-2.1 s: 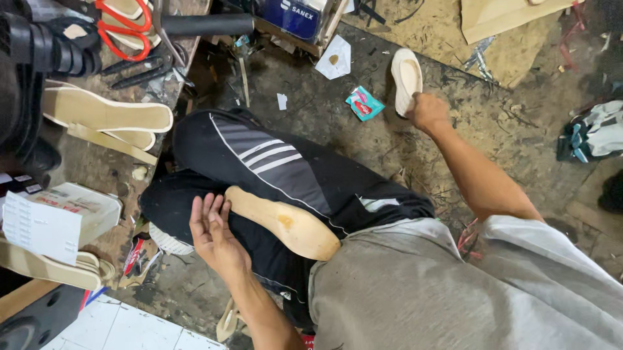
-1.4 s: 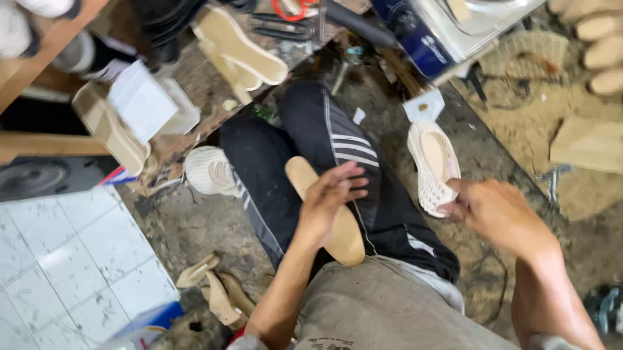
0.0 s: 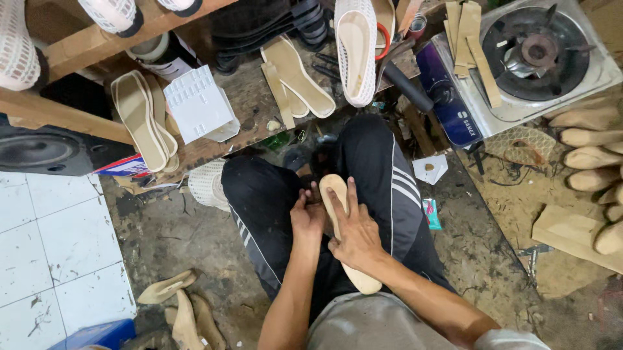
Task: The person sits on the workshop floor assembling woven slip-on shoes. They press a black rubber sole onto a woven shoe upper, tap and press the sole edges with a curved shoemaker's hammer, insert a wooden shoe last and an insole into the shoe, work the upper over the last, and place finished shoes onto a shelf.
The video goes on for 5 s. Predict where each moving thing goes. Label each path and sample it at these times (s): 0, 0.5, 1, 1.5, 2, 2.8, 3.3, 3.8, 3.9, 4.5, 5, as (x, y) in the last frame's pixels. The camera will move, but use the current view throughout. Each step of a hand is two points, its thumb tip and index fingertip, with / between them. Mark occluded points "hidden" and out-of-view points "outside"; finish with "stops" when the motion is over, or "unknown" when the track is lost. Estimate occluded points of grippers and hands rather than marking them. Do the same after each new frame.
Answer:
wooden shoe last: (349, 233) (432, 212) (426, 202) (428, 202) hidden hidden hidden hidden hidden hidden hidden
cream woven shoe with black sole: (15, 49) (15, 49) (15, 49) (15, 49) outside (307, 247) (367, 229) (363, 227) (361, 227) (340, 226) (340, 226)
wooden shoe last: hidden hidden outside outside outside (294, 219) (341, 228) (338, 228) (337, 227) hidden hidden
left hand: (303, 191)/(306, 188) (301, 221)/(309, 203) (252, 213)/(254, 198) (258, 187)/(263, 174) (9, 54)/outside (256, 231)/(270, 232) (308, 190)/(325, 181) (310, 190)/(326, 183) (312, 191)/(327, 183) (308, 184)/(321, 180) (306, 163)/(309, 160)
right hand: (335, 245)/(332, 191) (424, 198)/(416, 186) (412, 199)/(433, 186) (416, 208)/(429, 202) (404, 213)/(408, 209) (355, 256)/(343, 210) (384, 222)/(352, 227) (377, 222)/(353, 232) (372, 223)/(351, 235) (346, 228)/(344, 208) (306, 166)/(303, 172)

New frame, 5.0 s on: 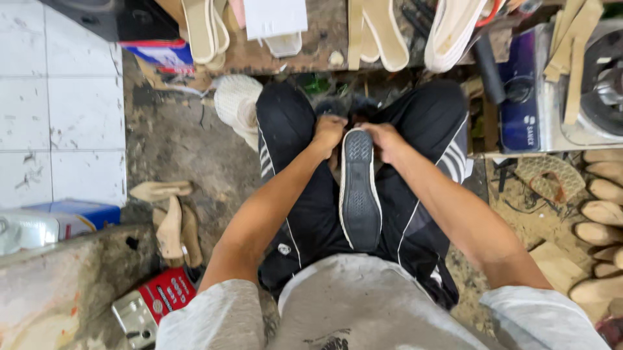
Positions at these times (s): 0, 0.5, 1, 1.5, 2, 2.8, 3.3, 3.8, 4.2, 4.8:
cream woven shoe with black sole: (359, 190) (358, 197) (354, 207) (357, 206) (360, 217) (405, 222) (337, 133) (307, 94) (323, 113) (314, 121)
left hand: (348, 115)/(351, 114) (346, 118)/(354, 121) (340, 128)/(348, 131) (346, 131)/(353, 132) (348, 139)/(356, 142) (329, 112)/(374, 113) (279, 132)/(332, 111) (253, 103)/(300, 77) (268, 100)/(321, 84) (272, 95)/(320, 82)
right hand: (351, 116)/(345, 122) (346, 127)/(347, 134) (344, 132)/(345, 143) (349, 137)/(350, 147) (353, 147)/(354, 157) (411, 221)/(401, 160) (403, 71)/(390, 45) (353, 214)/(355, 197) (344, 211)/(346, 200) (338, 202)/(314, 154)

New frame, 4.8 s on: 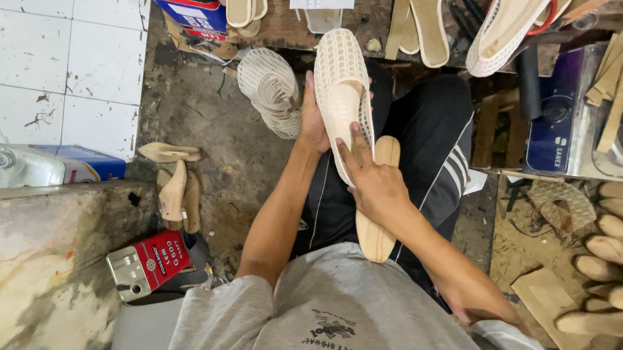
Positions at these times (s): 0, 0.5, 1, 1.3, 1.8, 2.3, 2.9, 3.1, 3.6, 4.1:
cream woven shoe with black sole: (344, 105) (341, 108) (349, 107) (365, 102) (356, 65) (336, 65) (325, 61) (352, 63) (366, 75) (368, 91)
left hand: (307, 72)/(357, 67) (304, 72)/(351, 65) (311, 67)/(362, 55) (322, 53)/(384, 45) (323, 99)/(355, 81) (304, 76)/(328, 56) (307, 84)/(315, 57) (350, 106)/(328, 59) (374, 109)/(318, 55) (389, 129)/(359, 93)
right hand: (353, 191)/(339, 138) (350, 199)/(356, 189) (366, 191)/(402, 150) (373, 187)/(386, 149) (406, 179)/(430, 128) (384, 183)/(387, 156) (382, 179)/(387, 150) (385, 180)/(442, 120) (393, 162)/(429, 103) (408, 143)/(452, 101)

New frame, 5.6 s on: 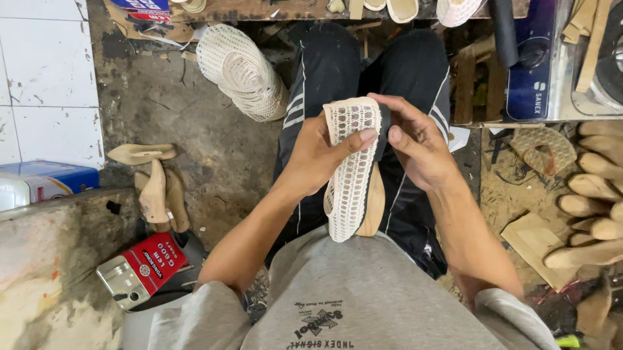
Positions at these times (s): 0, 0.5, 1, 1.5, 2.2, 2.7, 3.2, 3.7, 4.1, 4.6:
cream woven shoe with black sole: (352, 167) (338, 160) (351, 169) (347, 166) (347, 166) (347, 166) (347, 165) stops
curved hammer with black handle: (503, 29) (509, 20) (513, 15) (450, 128) (431, 120) (422, 123) (422, 123) (431, 120) (417, 116) (415, 101)
left hand: (369, 133)/(370, 120) (348, 118)/(351, 112) (359, 123)/(363, 123) (357, 132)/(361, 129) (363, 139)/(361, 130) (356, 128)/(361, 131) (356, 122)/(363, 123) (365, 125)/(367, 125) (350, 115)/(364, 115) (357, 106)/(364, 113)
right hand: (390, 132)/(373, 98) (487, 26)/(494, 10) (502, 30)/outside (444, 137)/(438, 124) (415, 138)/(398, 127) (418, 126)/(395, 123) (425, 124)/(399, 122) (420, 128)/(405, 124) (428, 117)/(400, 116) (410, 101)/(394, 98)

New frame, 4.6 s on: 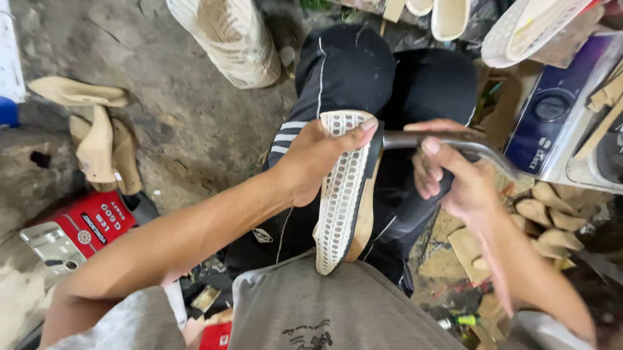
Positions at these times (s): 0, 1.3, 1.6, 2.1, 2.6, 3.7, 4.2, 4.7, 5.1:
cream woven shoe with black sole: (344, 191) (410, 170) (417, 175) (363, 181) (357, 172) (348, 141) (284, 74) (286, 48) (374, 44)
curved hammer with black handle: (443, 160) (463, 212) (460, 219) (416, 243) (412, 253) (414, 231) (563, 68) (563, 33) (583, 72)
left hand: (370, 132)/(374, 136) (442, 170)/(451, 116) (425, 224)/(451, 174) (352, 221)/(365, 207) (356, 212)/(360, 200) (342, 202)/(350, 194) (304, 133)/(317, 112) (298, 85)/(311, 81) (363, 133)/(373, 115)
right hand: (431, 145)/(413, 130) (507, 190)/(475, 159) (503, 192)/(469, 165) (434, 226)/(405, 206) (416, 234)/(392, 215) (399, 210)/(383, 194) (553, 83)/(587, 37) (546, 46)/(570, 16) (397, 171)/(411, 117)

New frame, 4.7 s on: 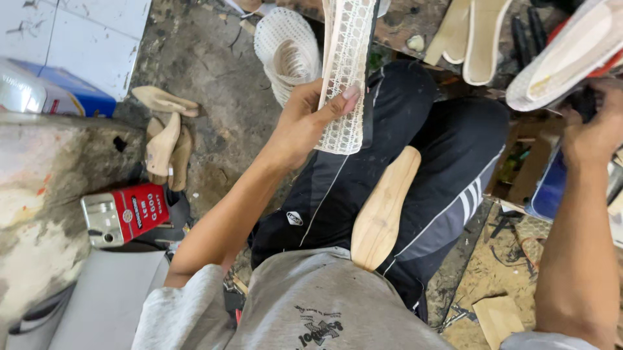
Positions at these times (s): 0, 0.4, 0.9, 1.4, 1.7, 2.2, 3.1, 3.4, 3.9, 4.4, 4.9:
cream woven shoe with black sole: (347, 68) (413, 70) (431, 115) (407, 119) (404, 114) (400, 103) (398, 90) (409, 92) (426, 95) (434, 97) (439, 101)
curved hammer with black handle: (584, 102) (596, 123) stops
left hand: (351, 94)/(360, 97) (396, 139)/(406, 127) (365, 78)/(436, 78) (352, 69)/(434, 75) (360, 75)/(429, 81) (347, 81)/(403, 72) (357, 84)/(398, 74) (372, 93)/(402, 80) (400, 118)/(395, 88) (400, 124)/(397, 101) (409, 132)/(399, 100)
right hand: (569, 113)/(589, 88) (423, 177)/(438, 133) (433, 223)/(416, 171) (372, 237)/(395, 209) (378, 222)/(396, 222) (375, 227)/(443, 211) (407, 198)/(444, 169) (422, 191)/(472, 163) (499, 184)/(501, 143) (517, 190)/(514, 148) (527, 187)/(520, 145)

